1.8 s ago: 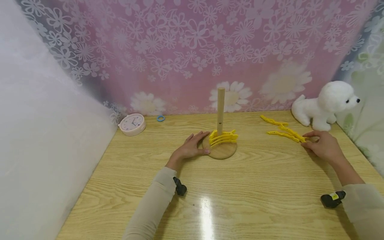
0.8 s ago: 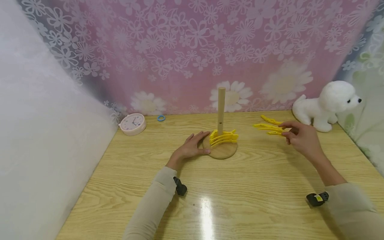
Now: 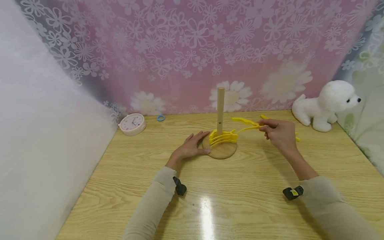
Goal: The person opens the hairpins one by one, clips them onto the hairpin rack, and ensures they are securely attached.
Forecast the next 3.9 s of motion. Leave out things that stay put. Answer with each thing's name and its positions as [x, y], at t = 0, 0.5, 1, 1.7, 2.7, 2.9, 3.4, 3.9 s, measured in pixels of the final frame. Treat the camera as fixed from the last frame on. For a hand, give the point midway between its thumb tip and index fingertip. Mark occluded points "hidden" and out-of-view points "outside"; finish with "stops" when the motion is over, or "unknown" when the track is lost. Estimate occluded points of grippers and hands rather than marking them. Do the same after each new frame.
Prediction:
yellow banana hair clip: [247, 125] [232, 128] [224, 128] stops
right hand: [263, 124] [246, 126] [238, 128] [236, 130] [239, 127] [244, 128] [274, 129] [295, 131]

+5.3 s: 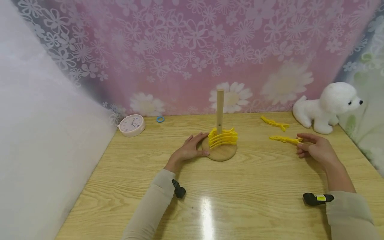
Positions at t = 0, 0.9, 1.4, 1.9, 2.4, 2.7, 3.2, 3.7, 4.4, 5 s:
yellow banana hair clip: [285, 139] [276, 127] [257, 125] [238, 125] [227, 127] [224, 128] stops
right hand: [297, 140] [291, 129] [272, 126] [253, 125] [241, 125] [238, 125] [235, 126] [234, 127] [234, 126] [258, 124]

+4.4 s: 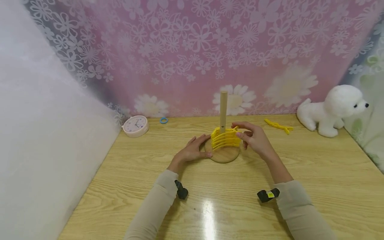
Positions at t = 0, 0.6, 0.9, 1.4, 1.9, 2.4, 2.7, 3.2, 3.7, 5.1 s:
yellow banana hair clip: [278, 125] [278, 125] [278, 125] [278, 127] [279, 127] [280, 131] [280, 133] [279, 136] [279, 137] [247, 121]
right hand: [238, 128] [262, 126] [281, 125] [291, 127] [289, 130] [291, 134] [289, 136] [290, 137] [291, 139] [266, 118]

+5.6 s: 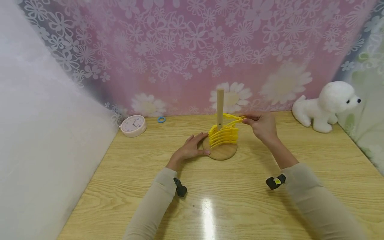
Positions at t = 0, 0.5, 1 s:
yellow banana hair clip: [230, 119] [222, 123] [222, 125]
right hand: [246, 117] [237, 120] [236, 122]

